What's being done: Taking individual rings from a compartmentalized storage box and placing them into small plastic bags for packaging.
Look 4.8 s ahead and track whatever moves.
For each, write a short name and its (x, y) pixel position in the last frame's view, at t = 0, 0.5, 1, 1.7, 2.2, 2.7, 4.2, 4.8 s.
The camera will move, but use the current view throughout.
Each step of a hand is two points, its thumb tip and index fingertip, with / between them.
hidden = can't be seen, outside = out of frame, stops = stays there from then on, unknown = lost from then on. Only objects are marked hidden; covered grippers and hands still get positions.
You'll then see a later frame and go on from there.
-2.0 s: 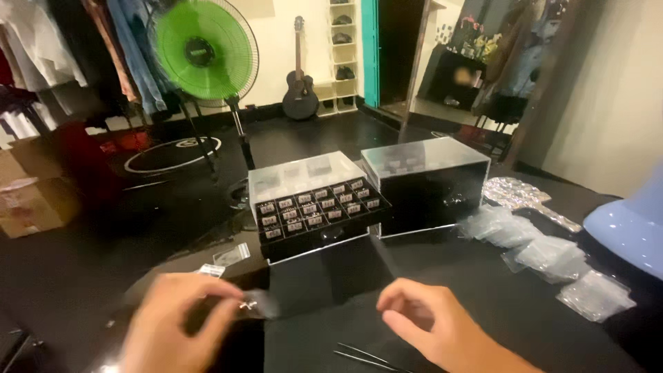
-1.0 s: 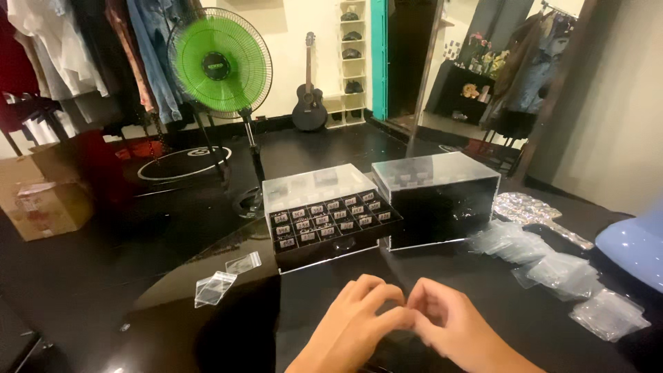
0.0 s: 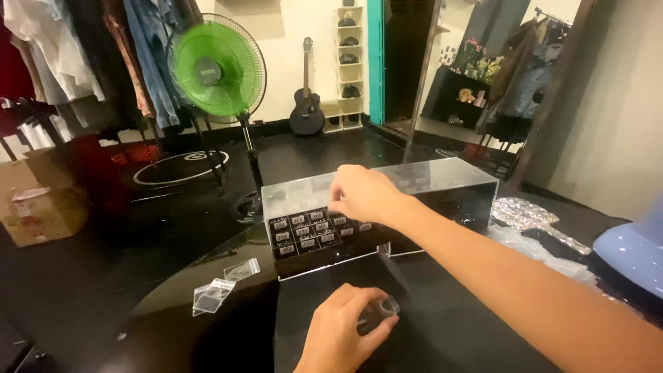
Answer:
small clear zip bag: (378, 312) (373, 313) (370, 312) (369, 313) (366, 306) (371, 320) (407, 314) (398, 327)
left hand: (391, 320)/(384, 302) (387, 319)/(382, 300) (385, 318)/(380, 299) (385, 319)/(381, 304) (384, 313)/(377, 300) (389, 327)/(382, 309) (391, 311)/(389, 319) (386, 311)/(384, 320)
right hand: (330, 205)/(339, 210) (340, 212)/(336, 212) (341, 206)/(336, 208) (342, 208)/(335, 214) (341, 210)/(346, 216) (385, 312)/(386, 318) (396, 311)/(398, 319) (394, 310)/(395, 316)

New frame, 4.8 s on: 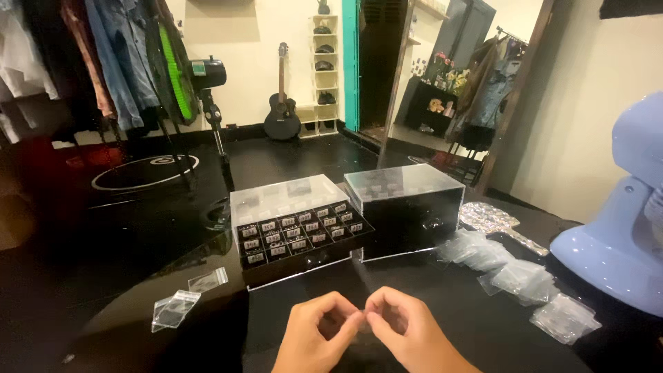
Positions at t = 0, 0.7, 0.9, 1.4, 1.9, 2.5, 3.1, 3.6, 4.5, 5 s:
small clear zip bag: (372, 332) (361, 348) (364, 346) (366, 351) (363, 344) (378, 331) (561, 314) stops
small clear zip bag: (176, 308) (176, 308) (176, 308) (176, 308) (176, 308) (176, 308) (176, 308) (152, 303) (348, 350) (359, 357)
left hand: (361, 317)/(359, 326) (363, 318)/(354, 333) (364, 318)/(361, 322) (364, 319)/(356, 331) (358, 311)/(360, 320) (352, 310)/(359, 310) (172, 304)/(168, 299) (151, 312)/(158, 301) (350, 328)/(349, 328) (345, 346)/(356, 340)
right hand: (369, 315)/(370, 321) (369, 316)/(371, 324) (370, 316)/(371, 326) (371, 322)/(374, 337) (370, 319)/(369, 331) (387, 310)/(384, 315) (558, 309)/(570, 282) (393, 317)/(392, 325) (362, 338)/(364, 352) (364, 341)/(371, 348)

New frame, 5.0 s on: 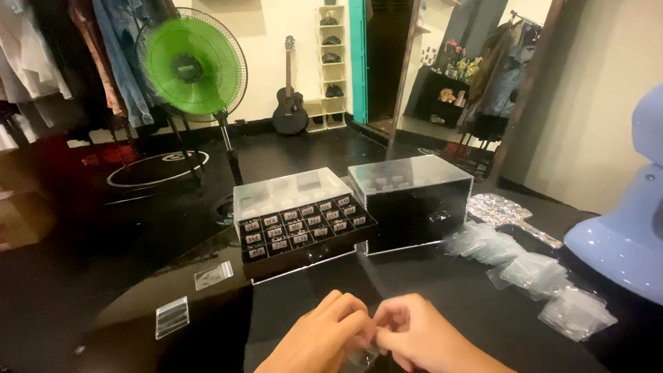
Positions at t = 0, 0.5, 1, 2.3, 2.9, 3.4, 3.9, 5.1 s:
small clear zip bag: (363, 352) (354, 327) (358, 328) (352, 329) (349, 312) (346, 311) (338, 303) (344, 317)
left hand: (348, 342)/(360, 336) (371, 344)/(364, 306) (372, 342)/(367, 314) (365, 340)/(362, 317) (360, 324)/(356, 295) (358, 323)/(354, 290) (352, 312)/(347, 290) (335, 298)/(341, 301)
right hand: (368, 336)/(375, 344) (372, 329)/(373, 330) (378, 326)/(376, 330) (374, 323)/(377, 334) (374, 314)/(361, 311) (372, 321)/(358, 308) (375, 311)/(367, 296) (361, 237)/(354, 239)

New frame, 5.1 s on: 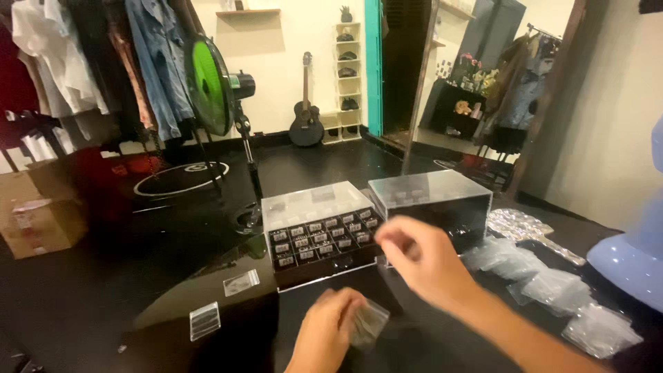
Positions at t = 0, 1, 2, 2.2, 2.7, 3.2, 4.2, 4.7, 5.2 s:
small clear zip bag: (367, 322) (366, 333) (366, 335) (365, 336) (369, 334) (371, 337) (385, 349) (393, 356) (387, 357)
left hand: (355, 305)/(361, 308) (366, 332)/(369, 317) (367, 328)/(368, 315) (366, 328)/(368, 315) (382, 347)/(377, 323) (376, 337)/(374, 332) (403, 364)/(399, 351) (394, 344)/(399, 324) (398, 337)/(394, 326)
right hand: (383, 247)/(376, 249) (346, 216)/(336, 226) (330, 225)/(333, 231) (332, 225)/(334, 233) (337, 209)/(340, 214) (391, 316)/(391, 318) (394, 349)/(400, 357) (394, 335)/(396, 350) (395, 332)/(393, 343)

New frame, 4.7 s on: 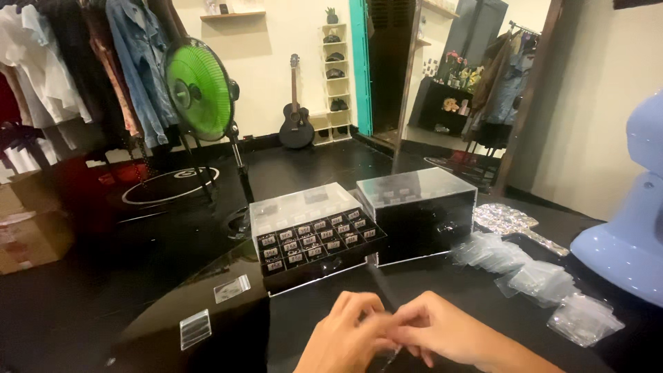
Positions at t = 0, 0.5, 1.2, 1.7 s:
small clear zip bag: (385, 357) (379, 358) (383, 341) (374, 338)
left hand: (386, 345)/(390, 325) (389, 338)/(385, 327) (377, 318)/(374, 326) (368, 313)/(369, 320)
right hand: (385, 336)/(388, 352) (386, 334)/(384, 344) (383, 317)/(383, 325) (381, 314)/(379, 321)

